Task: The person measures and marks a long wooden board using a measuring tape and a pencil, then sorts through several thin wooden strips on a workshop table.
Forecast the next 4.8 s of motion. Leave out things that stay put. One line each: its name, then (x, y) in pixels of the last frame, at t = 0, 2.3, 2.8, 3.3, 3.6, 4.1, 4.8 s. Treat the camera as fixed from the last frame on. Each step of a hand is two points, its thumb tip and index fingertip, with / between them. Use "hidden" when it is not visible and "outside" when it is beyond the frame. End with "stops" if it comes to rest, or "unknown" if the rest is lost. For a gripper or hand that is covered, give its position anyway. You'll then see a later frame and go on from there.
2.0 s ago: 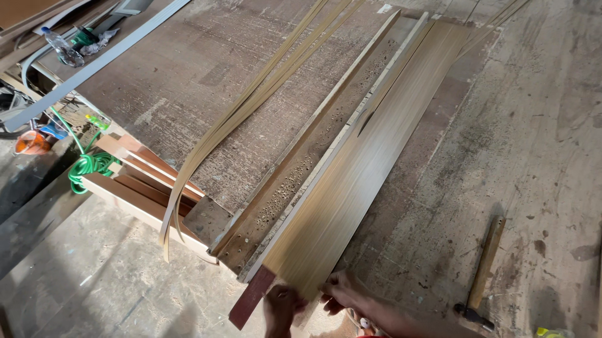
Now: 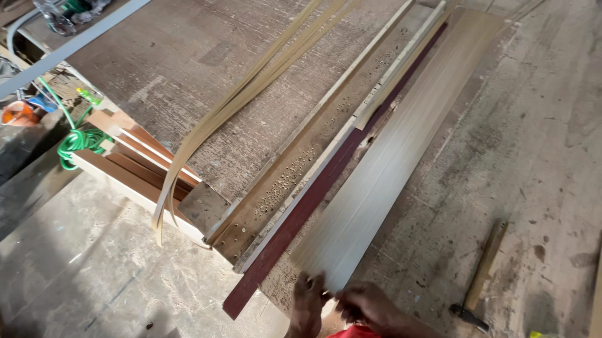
wide wood-grain laminate sheet: (403, 150) (308, 232) (334, 193) (366, 155) (388, 128) (413, 87) (428, 65)
right hand: (339, 290)/(342, 297) (339, 228)/(339, 236) (358, 201)/(358, 208) (321, 253)/(320, 258) (315, 259)/(321, 271) (355, 207)/(350, 213) (393, 148)/(391, 150)

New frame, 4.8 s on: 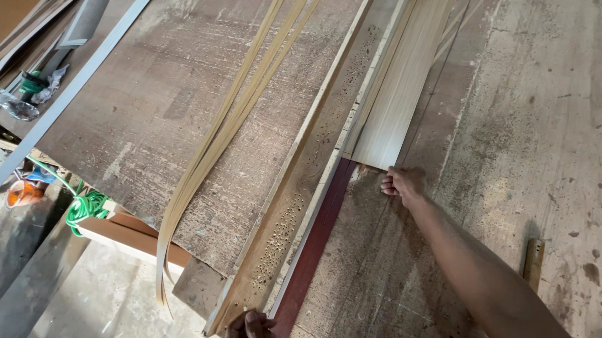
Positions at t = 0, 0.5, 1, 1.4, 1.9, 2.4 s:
wide wood-grain laminate sheet: (406, 70) (447, 72) (445, 83) (444, 89) (441, 88) (440, 85)
thin wood-grain strips with dark grey backing: (378, 77) (378, 77) (388, 64) (388, 69) (385, 22) (288, 74)
left hand: (249, 313)/(254, 311) (317, 119)/(311, 112) (377, 88)/(373, 83) (380, 97)/(371, 83) (357, 50)/(354, 42) (211, 148)/(205, 150)
right hand: (389, 170)/(387, 173) (444, 180)/(440, 187) (441, 183)/(440, 187) stops

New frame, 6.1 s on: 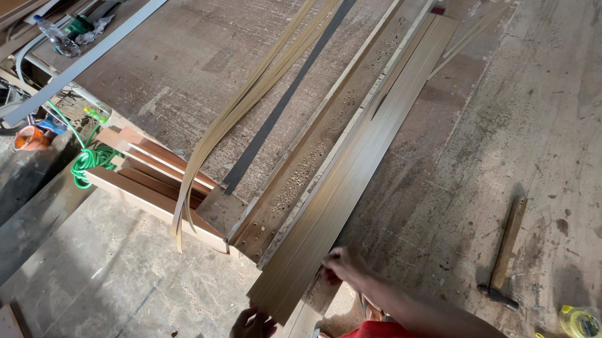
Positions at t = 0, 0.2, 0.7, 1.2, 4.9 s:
wide wood-grain laminate sheet: (365, 160) (375, 138) (388, 111) (407, 75) (328, 200)
thin wood-grain strips with dark grey backing: (397, 73) (403, 62) stops
left hand: (266, 308)/(263, 307) (285, 281)/(280, 270) (323, 235)/(322, 231) (324, 220)/(329, 230) unknown
right hand: (322, 262)/(322, 262) (316, 269)/(320, 275) (334, 231)/(338, 241) (371, 171)/(368, 177) (338, 210)/(340, 213)

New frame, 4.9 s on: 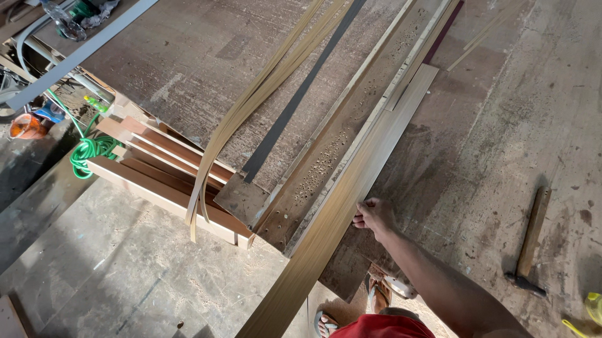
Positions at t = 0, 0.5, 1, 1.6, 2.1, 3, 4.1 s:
wide wood-grain laminate sheet: (350, 192) (370, 156) (388, 133) (413, 92) (422, 78) (440, 48) (481, 66)
right hand: (360, 202)/(361, 206) (355, 213)/(355, 217) (350, 222)/(351, 225) (360, 199)/(363, 208) (376, 175)/(374, 183) (409, 116)/(407, 122) (467, 140)/(466, 145)

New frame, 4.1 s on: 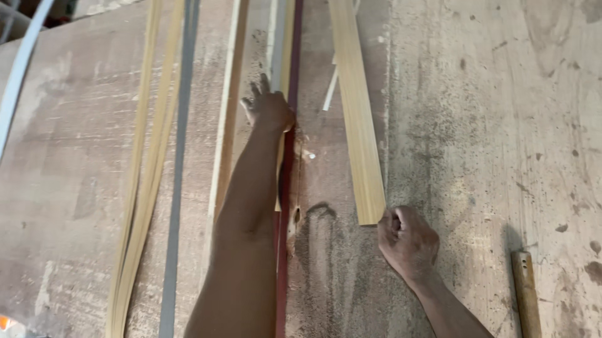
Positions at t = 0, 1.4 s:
wide wood-grain laminate sheet: (355, 99) (353, 114)
thin wood-grain strips with dark grey backing: (285, 86) (169, 196)
left hand: (290, 114)/(276, 107) outside

